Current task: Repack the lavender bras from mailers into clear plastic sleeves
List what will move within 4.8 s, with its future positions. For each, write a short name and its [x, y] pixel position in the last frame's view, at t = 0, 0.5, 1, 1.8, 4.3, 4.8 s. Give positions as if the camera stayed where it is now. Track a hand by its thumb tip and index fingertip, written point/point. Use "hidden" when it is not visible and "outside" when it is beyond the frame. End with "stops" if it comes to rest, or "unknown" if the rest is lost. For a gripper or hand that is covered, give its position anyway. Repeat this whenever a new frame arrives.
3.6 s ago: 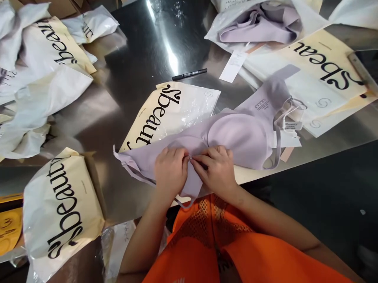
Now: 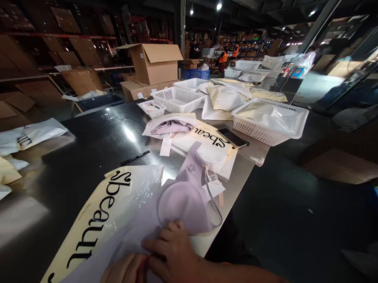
lavender bra: [157, 220] [155, 221] [157, 217] [154, 219] [155, 224] [151, 231]
right hand: [143, 267]/[141, 246] [146, 261]/[145, 255] [146, 258]/[145, 254] [152, 252]/[146, 240] [194, 144]/[202, 143] unknown

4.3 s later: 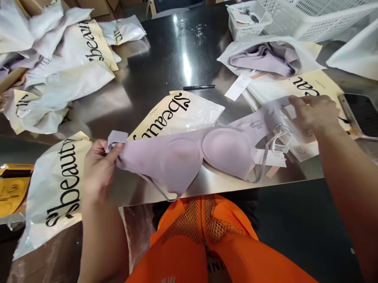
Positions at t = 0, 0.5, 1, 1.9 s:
lavender bra: [201, 149] [202, 150] [204, 152] [138, 169]

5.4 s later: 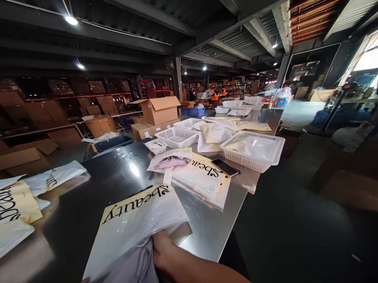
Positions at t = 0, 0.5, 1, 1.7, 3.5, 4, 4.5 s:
lavender bra: hidden [142, 276] [131, 254] hidden hidden hidden hidden
white and cream Sbeauty bag: hidden [138, 234] [141, 224] [145, 238] outside outside [140, 282]

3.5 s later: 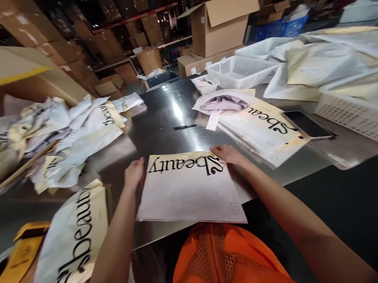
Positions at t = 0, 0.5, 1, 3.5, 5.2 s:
white and cream Sbeauty bag: [89, 146] [89, 146] [89, 146] [89, 146] [125, 147]
right hand: [211, 149]/[216, 158] [227, 143]/[228, 144] [209, 197]/[194, 197] [223, 151]/[220, 152] [236, 136]/[234, 136]

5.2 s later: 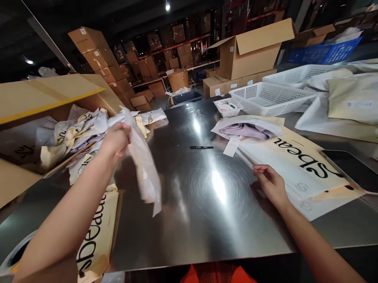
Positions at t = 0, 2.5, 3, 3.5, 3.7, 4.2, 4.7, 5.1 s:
white and cream Sbeauty bag: [144, 164] [230, 167] [230, 167] [216, 190] [217, 192] [217, 186] [213, 187] [213, 185]
lavender bra: hidden hidden hidden hidden hidden hidden [220, 203] [206, 201]

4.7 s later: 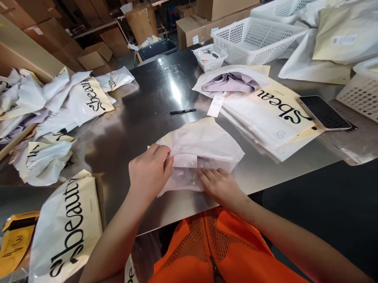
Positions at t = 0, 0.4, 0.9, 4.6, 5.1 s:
white and cream Sbeauty bag: [198, 149] [198, 148] [197, 154] [188, 158] [180, 141]
lavender bra: [207, 164] [193, 165] hidden hidden outside
left hand: [168, 154]/[166, 156] [171, 158]/[169, 160] [172, 171]/[168, 169] [155, 161]/[149, 153] [212, 164]/[205, 149]
right hand: [205, 181]/[196, 172] [203, 184]/[191, 173] [221, 189]/[210, 185] unknown

